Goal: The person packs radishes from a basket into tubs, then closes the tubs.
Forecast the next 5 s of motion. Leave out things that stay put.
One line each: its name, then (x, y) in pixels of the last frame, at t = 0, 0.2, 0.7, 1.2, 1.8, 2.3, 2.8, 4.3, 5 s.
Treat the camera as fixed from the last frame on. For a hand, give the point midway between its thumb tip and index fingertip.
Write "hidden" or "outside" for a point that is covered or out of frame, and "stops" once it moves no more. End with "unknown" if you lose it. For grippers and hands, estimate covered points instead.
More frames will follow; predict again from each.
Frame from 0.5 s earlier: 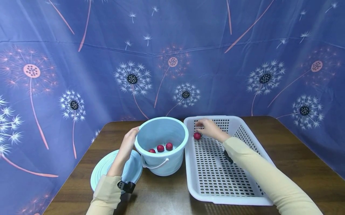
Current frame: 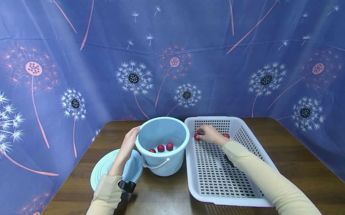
red radish: (197, 137) (197, 137) (198, 137) (199, 137) (199, 130) (197, 126) (196, 118) (169, 119) (160, 127)
right hand: (200, 135) (201, 136) (202, 138) (202, 139) (201, 131) (201, 127) (198, 118) (171, 119) (162, 127)

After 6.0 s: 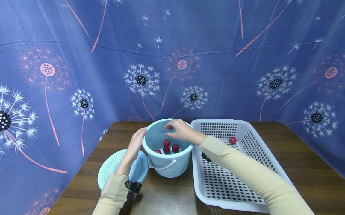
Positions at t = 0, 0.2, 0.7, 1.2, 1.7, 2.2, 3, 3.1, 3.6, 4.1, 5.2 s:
right hand: (167, 132) (168, 132) (167, 131) (170, 127) (184, 121) (199, 120) (221, 124) (224, 125) (231, 128) (233, 136) (239, 147)

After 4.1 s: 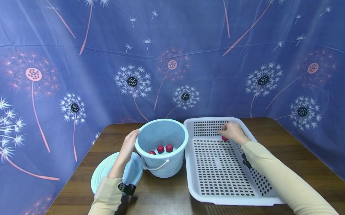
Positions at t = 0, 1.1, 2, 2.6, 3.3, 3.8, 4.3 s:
red radish: (225, 139) (224, 140) (222, 134) (216, 126) (202, 118) (193, 114) (179, 115)
right hand: (225, 133) (231, 144) (226, 140) (219, 128) (206, 118) (195, 115) (181, 116)

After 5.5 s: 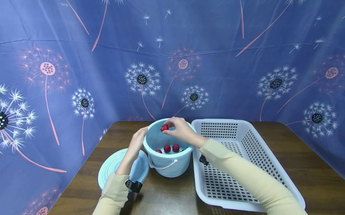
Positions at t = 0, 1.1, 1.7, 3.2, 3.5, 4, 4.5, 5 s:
left hand: (150, 129) (150, 129) (150, 129) (101, 150) (102, 153) (104, 155) (106, 156) (107, 157)
right hand: (165, 130) (166, 130) (169, 126) (138, 144) (131, 158) (137, 167) (140, 175) (142, 177)

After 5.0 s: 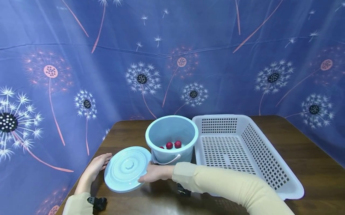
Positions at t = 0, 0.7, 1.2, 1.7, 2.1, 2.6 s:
light blue round lid: (128, 168) (123, 163) (115, 153) (121, 136) (138, 128) hidden
left hand: (111, 156) (107, 153) (103, 148) (104, 138) (114, 130) unknown
right hand: (146, 173) (139, 161) (124, 150) (131, 131) (156, 115) unknown

